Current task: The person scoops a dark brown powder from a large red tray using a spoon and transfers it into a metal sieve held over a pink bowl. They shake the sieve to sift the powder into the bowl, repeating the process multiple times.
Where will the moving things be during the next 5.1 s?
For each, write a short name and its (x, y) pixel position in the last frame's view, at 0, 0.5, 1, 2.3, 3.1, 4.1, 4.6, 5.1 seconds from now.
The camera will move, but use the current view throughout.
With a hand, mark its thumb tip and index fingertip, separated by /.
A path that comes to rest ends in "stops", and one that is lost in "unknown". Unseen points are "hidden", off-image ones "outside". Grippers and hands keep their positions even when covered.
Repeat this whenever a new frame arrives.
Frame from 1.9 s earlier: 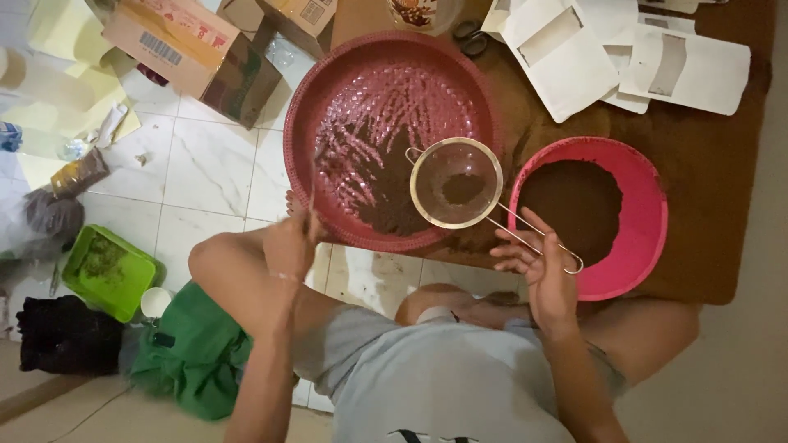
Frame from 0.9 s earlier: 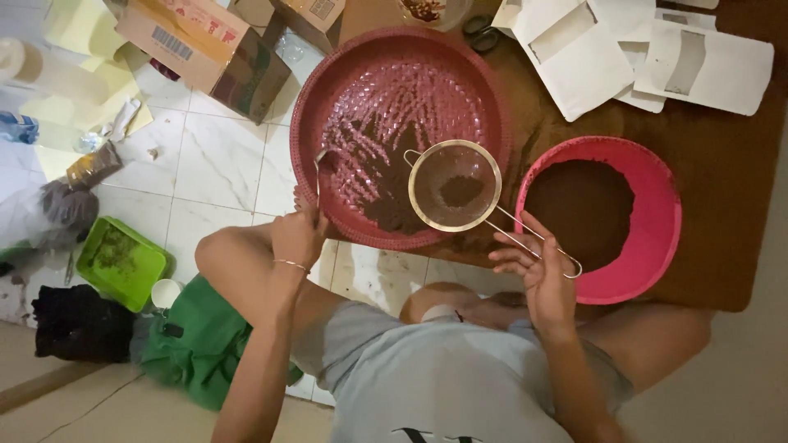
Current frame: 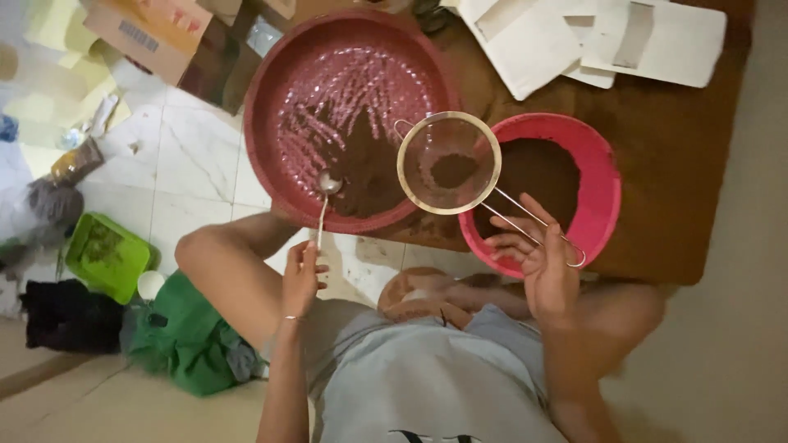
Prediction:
metal sieve with wire handle: (448, 162) (515, 178) (651, 146) (649, 138) (645, 136) (630, 140) (637, 146) (658, 155)
metal spoon: (325, 204) (346, 192) stops
left hand: (313, 243)/(312, 246) (450, 185)/(444, 158) (565, 116)/(569, 35) (552, 114)/(552, 24) (553, 103)/(551, 16) (541, 98)/(540, 18) (546, 106)/(542, 28) (568, 111)/(569, 29)
right hand: (559, 227)/(527, 198) (685, 230)/(609, 205) outside outside outside outside outside outside

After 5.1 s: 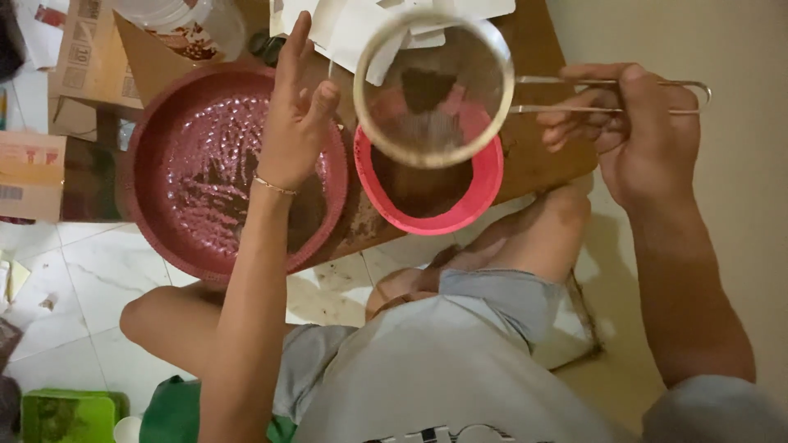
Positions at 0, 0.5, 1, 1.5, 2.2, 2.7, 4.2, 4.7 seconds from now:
metal sieve with wire handle: (433, 89) (423, 85) (430, 59) (468, 71) (511, 65) (519, 68) (485, 82) (473, 73)
left hand: (338, 87)/(306, 19) (331, 82)/(301, 17) (335, 73)/(306, 12) (370, 56)/outside (416, 51)/(413, 5) (428, 66)/(428, 34) (401, 77)/(371, 26) (381, 86)/(356, 46)
right hand: (634, 72)/(573, 74) (622, 57)/(565, 67) (635, 48)/(572, 49) (686, 53)/(619, 59) (733, 61)/(662, 64) (737, 73)/(671, 71) (692, 72)/(629, 75) (669, 73)/(610, 72)

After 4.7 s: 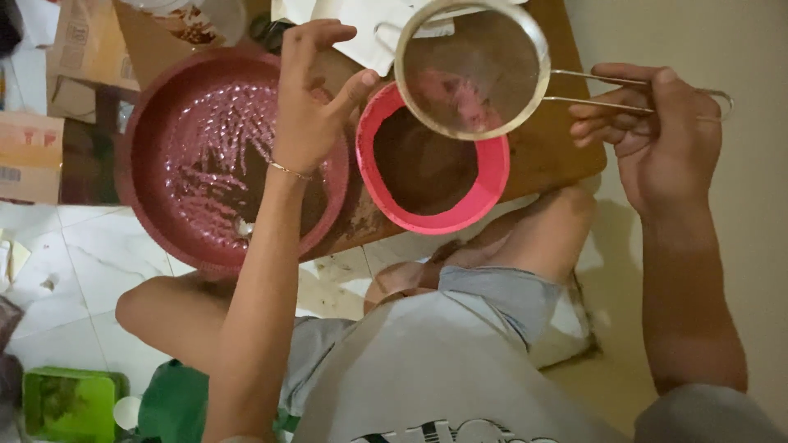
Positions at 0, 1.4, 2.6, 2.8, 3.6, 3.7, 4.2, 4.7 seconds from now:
metal sieve with wire handle: (472, 66) (309, 181) (284, 172) (295, 173) (283, 184) (282, 185) (317, 164) (401, 126)
metal spoon: (244, 229) (256, 243) (195, 225) (222, 220) (236, 229) (227, 224) (240, 243) (229, 245)
left hand: (377, 76)/(353, 33) (273, 267)/(284, 289) (218, 257)/(236, 281) (242, 249)/(252, 269) (258, 259)/(258, 284) (252, 259)/(253, 285) (252, 270)/(274, 286) (250, 271)/(244, 264)
right hand: (668, 73)/(609, 70) (405, 188)/(386, 178) (368, 187)/(353, 174) (378, 188)/(363, 175) (364, 196)/(349, 184) (363, 196)/(348, 185) (415, 171)/(392, 164) (551, 115)/(505, 119)

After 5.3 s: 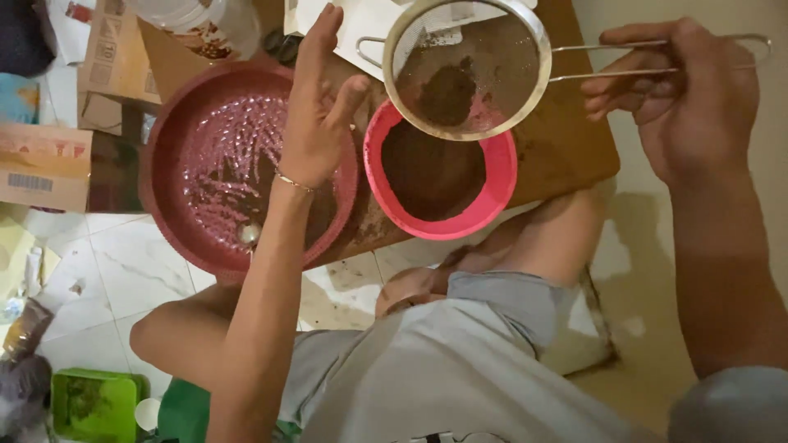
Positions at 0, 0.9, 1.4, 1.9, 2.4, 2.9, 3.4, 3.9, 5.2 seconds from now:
metal sieve with wire handle: (467, 64) (466, 63) (444, 77) (436, 74) (435, 68) (443, 44) (468, 71) (474, 70) (543, 63)
left hand: (370, 80)/(337, 14) (358, 71)/(318, 4) (343, 81)/(298, 11) (337, 66)/outside (343, 67)/outside (344, 66)/outside (379, 68)/(367, 51) (380, 70)/(369, 73) (444, 68)/(428, 78)
right hand: (689, 23)/(620, 37) (696, 20)/(624, 35) (663, 16)/(595, 33) (658, 11)/(592, 31) (653, 17)/(587, 31) (664, 11)/(595, 21) (697, 19)/(620, 38) (706, 24)/(632, 41) (776, 78)/(705, 77)

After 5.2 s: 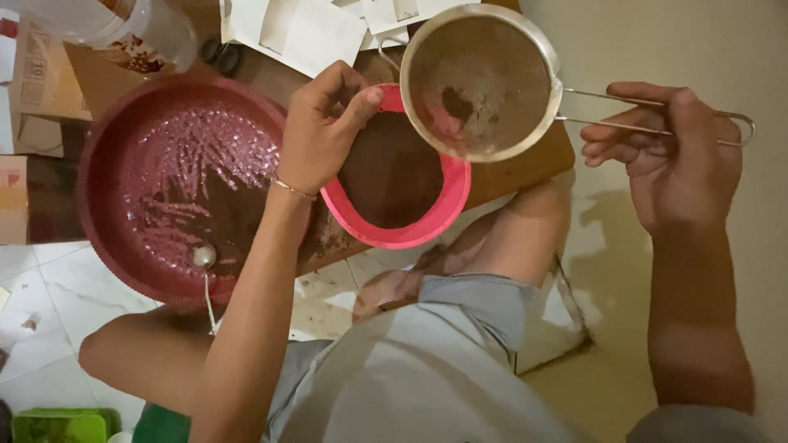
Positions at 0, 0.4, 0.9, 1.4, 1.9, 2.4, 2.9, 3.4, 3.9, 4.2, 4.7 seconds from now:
metal sieve with wire handle: (480, 82) (485, 93) (486, 93) (434, 122) (301, 196) (255, 212) (267, 206) (273, 204) (215, 222) (212, 223) (220, 223)
metal spoon: (206, 277) (206, 277) (206, 277) (206, 277) (206, 277) (203, 277) (174, 256) (204, 254) (192, 262) (198, 255) (197, 246)
left hand: (381, 94)/(367, 102) (388, 93)/(377, 104) (387, 101)/(376, 108) (305, 209)/(303, 214) (187, 316)/(190, 322) (230, 310)/(230, 312) (204, 297)/(196, 292) (218, 292)/(220, 287) (211, 313)/(206, 303) (219, 309)/(213, 300) (203, 302)/(201, 295)
right hand: (688, 95)/(628, 94) (686, 106)/(632, 105) (673, 118)/(620, 108) (570, 175)/(528, 153) (424, 215)/(390, 202) (365, 212)/(339, 204) (373, 210)/(349, 201) (370, 214)/(351, 203) (298, 223)/(287, 213) (295, 224)/(283, 213) (305, 225)/(293, 213)

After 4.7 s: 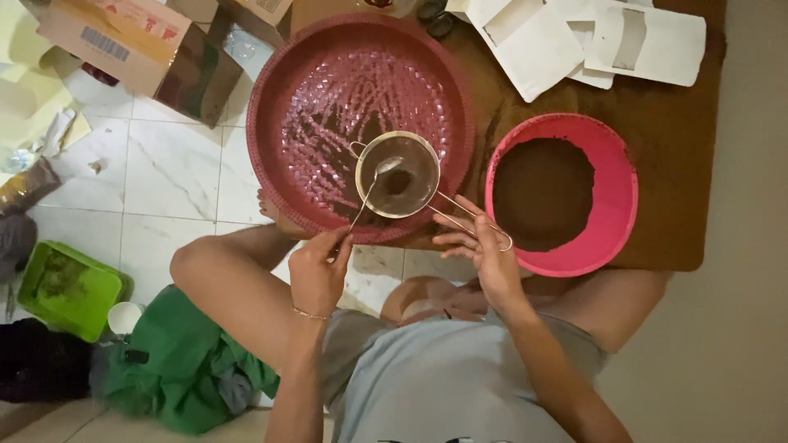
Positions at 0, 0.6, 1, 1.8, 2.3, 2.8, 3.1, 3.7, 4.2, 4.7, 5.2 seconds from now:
metal sieve with wire handle: (398, 175) (462, 172) (458, 189) (524, 166) (597, 196) (587, 191) (611, 193) (592, 214) (615, 210) (636, 197) (651, 191)
metal spoon: (373, 186) (296, 160) (332, 190) (343, 215) stops
left hand: (350, 237)/(350, 230) (304, 205)/(297, 199) (324, 227)/(326, 226) (350, 246)/(347, 239) (405, 262)/(403, 259) (448, 248)/(447, 226) (489, 202)/(489, 180) (554, 172)/(556, 149) (576, 176)/(578, 126) (613, 165)/(591, 81) (616, 156)/(596, 76)
right hand: (483, 216)/(461, 197) (562, 235)/(532, 210) (554, 252)/(525, 227) (662, 241)/(611, 211) (697, 290)/(662, 258) (685, 281)/(652, 252) (745, 277)/(699, 248) (730, 285)/(684, 260) (785, 277)/(728, 256) outside/(759, 256) outside/(763, 248)

